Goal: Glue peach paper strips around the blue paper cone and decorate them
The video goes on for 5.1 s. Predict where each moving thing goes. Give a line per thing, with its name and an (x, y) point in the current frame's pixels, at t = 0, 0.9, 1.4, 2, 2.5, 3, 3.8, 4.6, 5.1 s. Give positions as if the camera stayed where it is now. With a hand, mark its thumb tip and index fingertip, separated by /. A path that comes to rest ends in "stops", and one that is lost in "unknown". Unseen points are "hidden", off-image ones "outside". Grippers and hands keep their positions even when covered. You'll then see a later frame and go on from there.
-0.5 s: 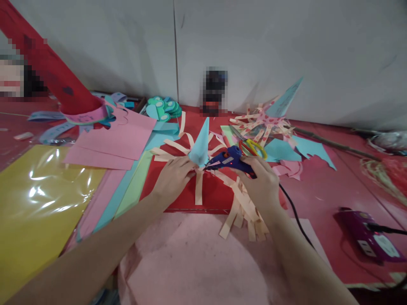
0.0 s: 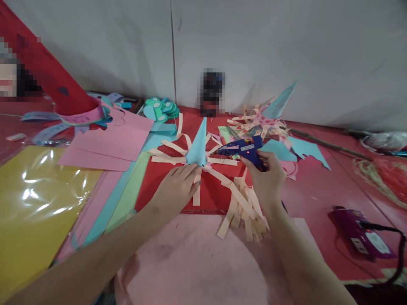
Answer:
blue paper cone with peach strips: (197, 149) (197, 151) (197, 149) (201, 143) (194, 116) (199, 145) stops
dark blue hot glue gun: (245, 148) (246, 148) (249, 147) (261, 142) (267, 141) (262, 142) (230, 156) (229, 154) (227, 156)
left hand: (199, 180)/(200, 170) (207, 192)/(199, 170) (195, 172)/(194, 163) (205, 149)/(199, 145) (200, 105)/(193, 107) (201, 147)/(199, 132) (191, 163)/(193, 164) (189, 168)/(193, 165) (197, 175)/(205, 165)
right hand: (244, 157)/(254, 153) (245, 156)/(253, 153) (247, 155)/(256, 153) (258, 150)/(265, 151) (264, 148)/(269, 151) (264, 148)/(264, 150) (236, 158)/(236, 157) (234, 159)/(234, 153) (230, 161)/(230, 158)

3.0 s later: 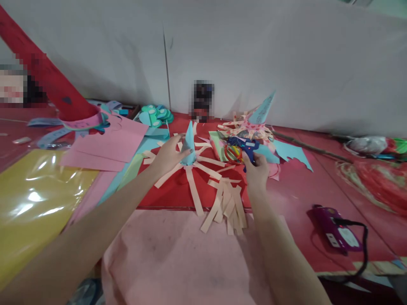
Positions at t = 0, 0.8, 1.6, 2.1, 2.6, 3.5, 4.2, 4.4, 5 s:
dark blue hot glue gun: (245, 147) (217, 159) (215, 157) (214, 159) (214, 159) (213, 158) (211, 159) (208, 160) (206, 161)
left hand: (189, 150)/(188, 137) (180, 165)/(182, 166) (179, 170)/(184, 167) (186, 176)/(193, 167) (187, 173)/(184, 166) (200, 214)/(194, 205) (180, 168)/(185, 165) (183, 170)/(194, 162) (187, 173)/(198, 162)
right hand: (245, 152)/(248, 154) (222, 161)/(223, 160) (218, 162)/(220, 156) (216, 163)/(217, 161) (216, 163)/(217, 161) (217, 163)/(218, 158) (217, 165)/(217, 159) (216, 166)/(214, 161) (212, 168)/(211, 162)

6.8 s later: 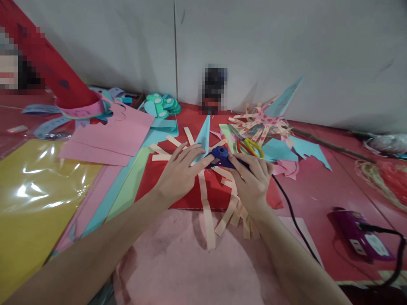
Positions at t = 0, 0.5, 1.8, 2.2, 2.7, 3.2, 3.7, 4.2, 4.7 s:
dark blue hot glue gun: (221, 156) (221, 156) (242, 145) stops
left hand: (188, 165)/(211, 158) (188, 164)/(211, 158) (203, 199)/(205, 191) (202, 183)/(199, 160) (197, 174)/(202, 166) (201, 182)/(200, 166) stops
right hand: (230, 164)/(225, 155) (230, 164)/(226, 156) (244, 153)/(248, 149) stops

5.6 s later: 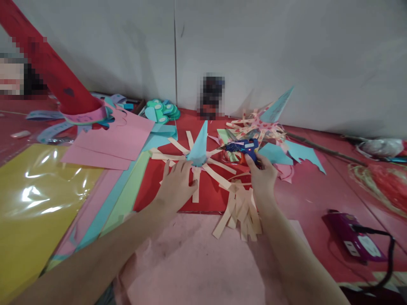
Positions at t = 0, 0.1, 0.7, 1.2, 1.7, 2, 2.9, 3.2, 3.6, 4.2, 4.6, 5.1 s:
left hand: (193, 178)/(194, 166) (190, 177)/(193, 165) (185, 167)/(189, 161) (176, 160)/(187, 160) (181, 158)/(190, 159) (181, 157)/(189, 158) (171, 158)/(184, 159) (185, 162)/(189, 156) (200, 178)/(196, 165) (186, 167)/(193, 161) (185, 165)/(194, 161) (189, 168)/(194, 164)

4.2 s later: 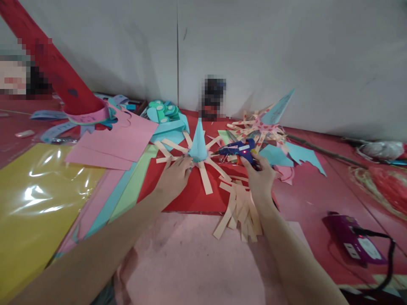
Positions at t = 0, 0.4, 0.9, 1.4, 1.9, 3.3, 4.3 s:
dark blue hot glue gun: (241, 149) (242, 149) (242, 149) (240, 150) (238, 150) (233, 153) (228, 156)
left hand: (187, 167)/(194, 162) (186, 166)/(195, 162) (190, 168)/(195, 165) (199, 175)/(202, 167) (198, 173)/(202, 169) (199, 174)/(201, 164) (198, 175)/(199, 170)
right hand: (244, 157)/(247, 153) (244, 157)/(248, 153) (243, 157)/(247, 153) (241, 158)/(245, 153) (242, 158)/(245, 154) (236, 160)/(240, 155) (233, 162)/(236, 157)

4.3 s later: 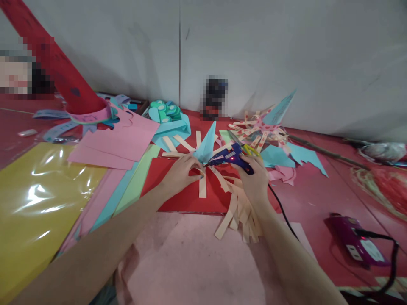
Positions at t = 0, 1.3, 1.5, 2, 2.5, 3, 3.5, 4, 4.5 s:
dark blue hot glue gun: (230, 156) (226, 157) (225, 158) (223, 160) (224, 159) (224, 160) (241, 152) (249, 149) (246, 149)
left hand: (200, 175)/(200, 170) (207, 171)/(216, 159) (205, 170)/(216, 160) (201, 166)/(215, 160) (199, 166)/(215, 160) (200, 176)/(201, 161) (200, 175)/(200, 165) (206, 186)/(205, 167) (206, 187)/(205, 170)
right hand: (234, 162)/(237, 157) (233, 166)/(229, 159) (233, 166)/(228, 160) (233, 167)/(228, 160) (233, 166)/(229, 160) (234, 167)/(231, 160) (247, 160)/(249, 154) (251, 158)/(255, 153) (249, 158)/(253, 154)

